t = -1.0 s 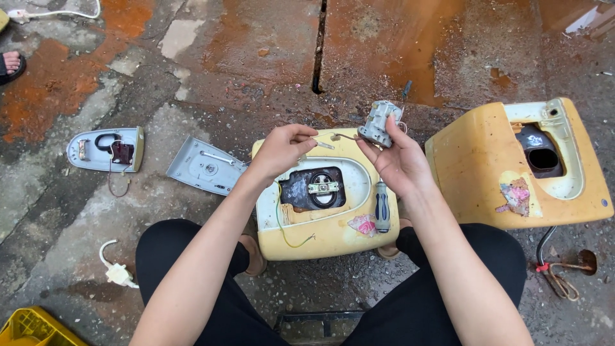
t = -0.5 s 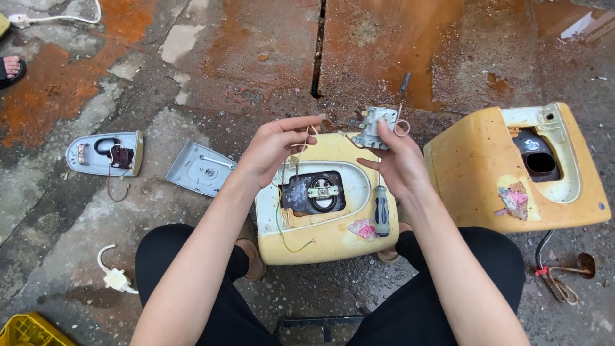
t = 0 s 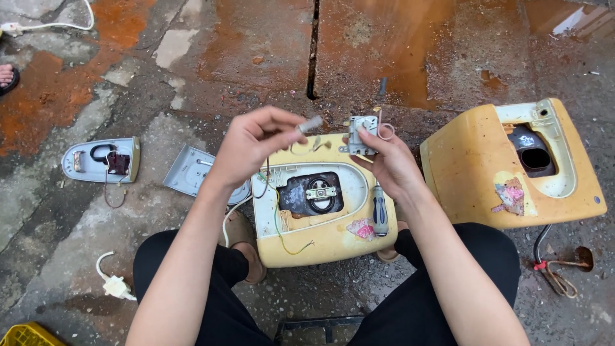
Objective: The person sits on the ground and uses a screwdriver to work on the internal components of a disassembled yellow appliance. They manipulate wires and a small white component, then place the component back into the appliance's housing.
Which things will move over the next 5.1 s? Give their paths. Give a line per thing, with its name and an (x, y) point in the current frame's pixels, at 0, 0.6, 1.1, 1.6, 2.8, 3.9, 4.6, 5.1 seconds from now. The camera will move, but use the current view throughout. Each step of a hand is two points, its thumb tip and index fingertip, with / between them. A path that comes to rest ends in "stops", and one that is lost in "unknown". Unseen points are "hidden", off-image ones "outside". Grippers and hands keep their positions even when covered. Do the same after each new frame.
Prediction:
small white-grey thermostat component: (363, 135) (342, 142) (359, 130) (360, 128) (315, 191) (303, 196) (296, 197) (292, 196)
screwdriver with grey-blue handle: (380, 206) (380, 206) (380, 206) (380, 206) (380, 206) (380, 206) (380, 206) (355, 196)
brown wires with connectors: (306, 128) (321, 170) (316, 151) (323, 124) (296, 159) (288, 152) stops
left hand: (302, 136)/(304, 118) (328, 164)/(328, 150) (300, 119)/(298, 109) (334, 162)/(330, 155) (300, 190)/(299, 188) (289, 189)/(289, 190) (282, 191)/(277, 189) (276, 191)/(270, 190)
right hand: (363, 131)/(364, 131) (345, 150)/(344, 140) (362, 138)/(353, 133) (358, 139)/(354, 131) (303, 203)/(309, 205) (348, 203)/(341, 194) (338, 207)/(333, 198) (371, 193)/(390, 188)

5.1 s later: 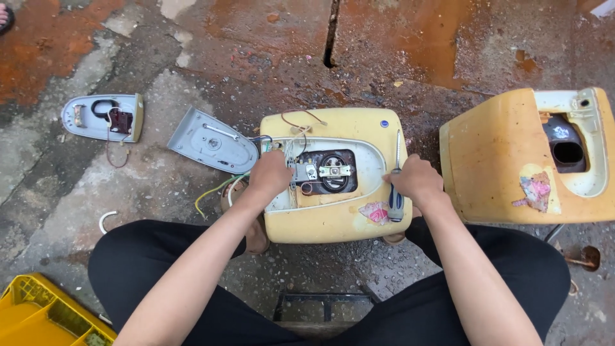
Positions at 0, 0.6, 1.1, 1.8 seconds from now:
screwdriver with grey-blue handle: (396, 187) (369, 187) (315, 184) (385, 172)
left hand: (288, 166)/(282, 164) (290, 153)/(281, 163) (292, 149)/(279, 149) (269, 140)/(264, 140)
right hand: (391, 175)/(411, 171) (383, 180)/(399, 170) (351, 176)/(365, 165) (377, 175)/(390, 156)

